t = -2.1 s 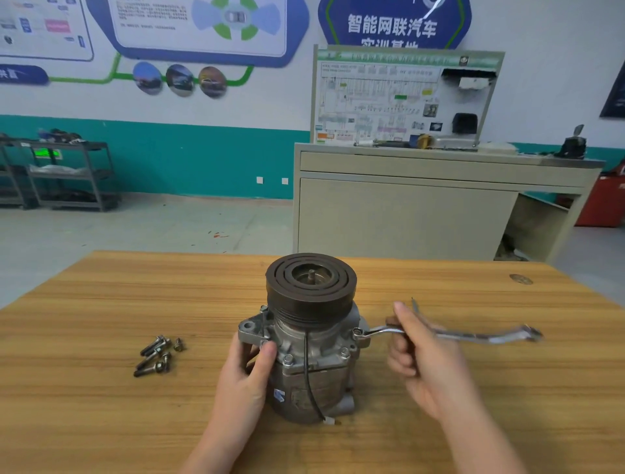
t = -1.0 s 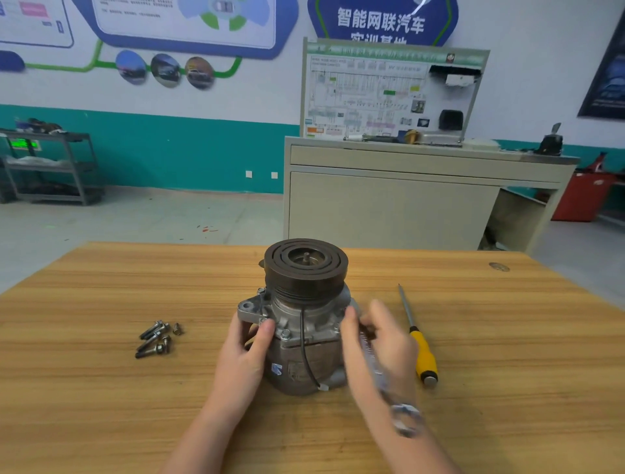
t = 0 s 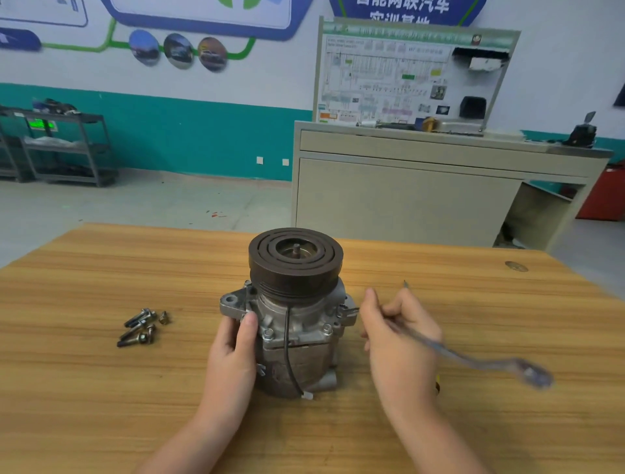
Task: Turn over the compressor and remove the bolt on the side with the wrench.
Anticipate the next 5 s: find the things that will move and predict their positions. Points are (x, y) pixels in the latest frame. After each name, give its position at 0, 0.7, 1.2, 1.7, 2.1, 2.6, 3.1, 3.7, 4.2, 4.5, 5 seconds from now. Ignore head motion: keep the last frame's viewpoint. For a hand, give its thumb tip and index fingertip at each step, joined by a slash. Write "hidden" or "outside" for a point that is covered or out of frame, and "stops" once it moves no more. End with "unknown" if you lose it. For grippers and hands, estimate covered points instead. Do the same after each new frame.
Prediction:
silver offset ring wrench: (435, 347) (417, 276) (412, 355) (390, 364) (432, 313) (439, 328) (393, 339) (389, 345) (389, 345) (391, 346) (378, 350)
left hand: (250, 312)/(263, 320) (247, 315)/(261, 303) stops
right hand: (366, 289)/(385, 331) (378, 257)/(390, 274) (352, 291)/(360, 337) (346, 289)/(356, 333) (364, 296)/(392, 308) (381, 274)/(385, 287) (329, 320)/(361, 312) (333, 320)/(364, 311) (335, 317)/(363, 311) (338, 315)/(364, 311) (329, 318)/(360, 312)

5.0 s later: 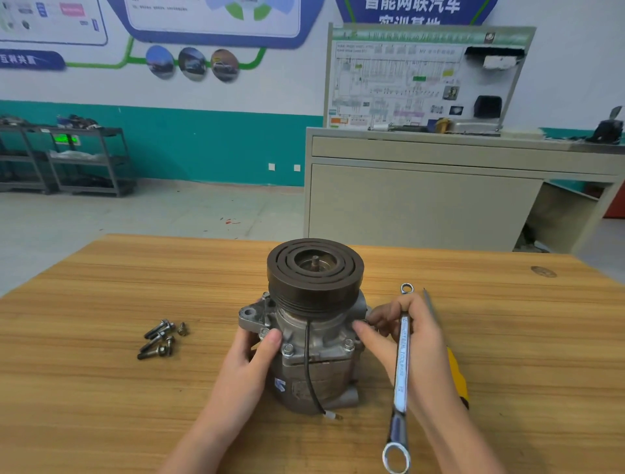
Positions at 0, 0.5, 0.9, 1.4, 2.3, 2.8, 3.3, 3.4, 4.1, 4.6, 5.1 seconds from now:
right hand: (350, 331)/(383, 326) (355, 329)/(384, 324) (353, 329)/(383, 319) (358, 326)/(382, 320) (361, 324)/(386, 323) (357, 325)/(382, 317) (351, 326)/(387, 319) (357, 325)/(382, 320) (362, 326)/(380, 316) (368, 330)/(381, 319) (354, 323)/(379, 316)

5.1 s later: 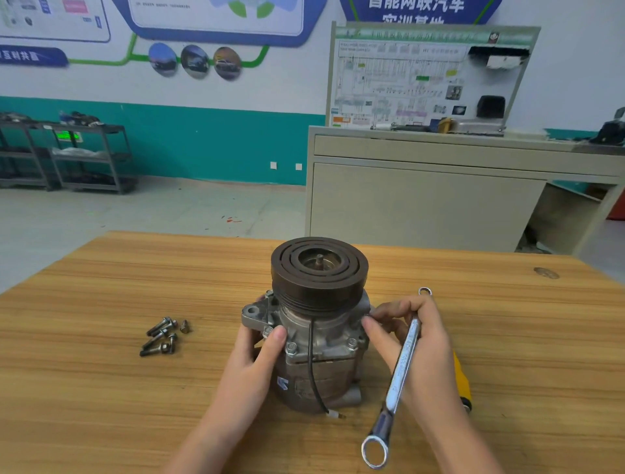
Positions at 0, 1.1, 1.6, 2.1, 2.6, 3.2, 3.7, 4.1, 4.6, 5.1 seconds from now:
silver offset ring wrench: (402, 366) (489, 383) (476, 399) (442, 421) (371, 447) (433, 313) (406, 445) (473, 395) (480, 357) (451, 336)
short metal bolt: (368, 317) hidden hidden (184, 396) stops
left hand: (281, 329)/(277, 302) (197, 338)/(201, 340) (207, 316)/(205, 309) (358, 376)/(359, 338) (352, 359)/(356, 330) (350, 349)/(349, 321) (354, 353)/(349, 328) (360, 350)/(352, 334) (359, 355)/(348, 334) (359, 348)/(350, 339)
right hand: (358, 322)/(383, 316) (431, 315)/(376, 336) (384, 347)/(379, 352) (354, 359)/(352, 332) (329, 386)/(325, 379) (434, 288)/(421, 304) (363, 398)/(347, 390) (471, 361)/(456, 360) (457, 326)/(444, 334) (443, 315)/(429, 319)

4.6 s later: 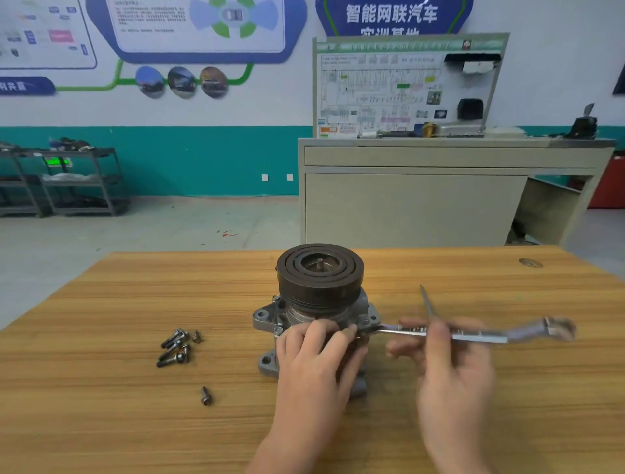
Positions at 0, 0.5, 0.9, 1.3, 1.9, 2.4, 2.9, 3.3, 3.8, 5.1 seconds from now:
silver offset ring wrench: (464, 335) (443, 324) (451, 313) (439, 405) (484, 355) (442, 357) (441, 372) (422, 291) (402, 384) (364, 406)
left hand: (362, 346)/(351, 329) (362, 340)/(353, 333) (361, 343)/(350, 329) (361, 346)/(355, 333) (333, 361)/(278, 289) (342, 352)/(249, 303) (354, 361)/(267, 298) (325, 362)/(241, 286) (324, 373)/(258, 292) (329, 372)/(287, 315)
right hand: (443, 311)/(433, 318) (434, 306)/(421, 310) (423, 294)/(423, 304) (424, 346)/(402, 358) (391, 316)/(417, 336) (391, 302)/(408, 339) (376, 312)/(393, 339) (384, 284)/(409, 294) (361, 320)/(373, 361) (340, 339)/(358, 368)

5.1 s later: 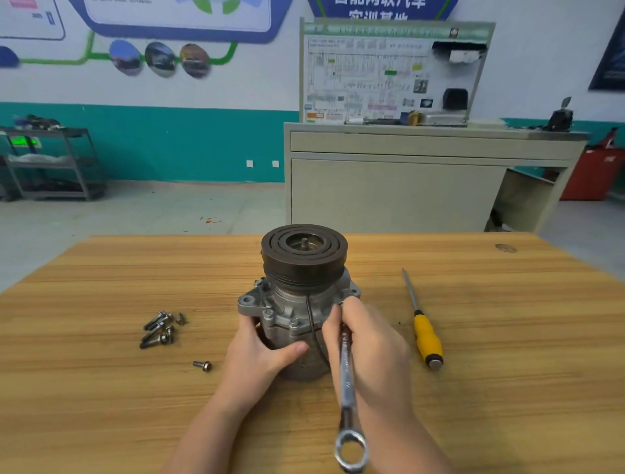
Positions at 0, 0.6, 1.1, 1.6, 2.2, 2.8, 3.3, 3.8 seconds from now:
silver offset ring wrench: (347, 376) (427, 267) (350, 369) (398, 345) (442, 315) (442, 293) (358, 377) (409, 273)
right hand: (324, 314)/(341, 340) (385, 247)/(406, 263) (321, 312)/(341, 336) (347, 298)/(349, 329) (355, 298)/(379, 309) (379, 272)/(403, 297) (327, 326)/(348, 343) (369, 262)/(395, 271)

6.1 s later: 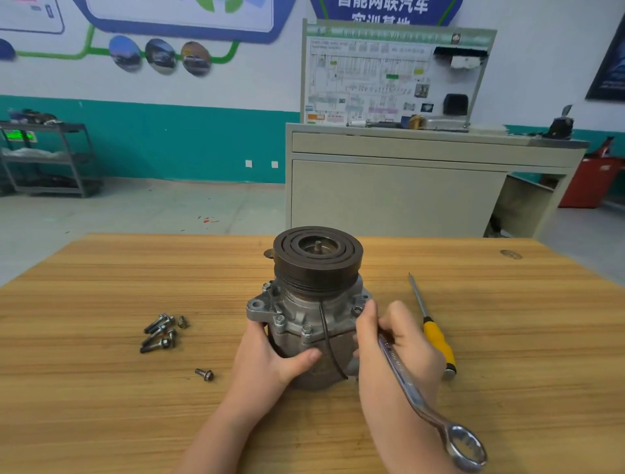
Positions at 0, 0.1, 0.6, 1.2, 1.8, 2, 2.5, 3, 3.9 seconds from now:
silver offset ring wrench: hidden hidden (361, 374) (390, 273) (459, 308) (385, 357) (458, 307) (429, 273) (393, 392)

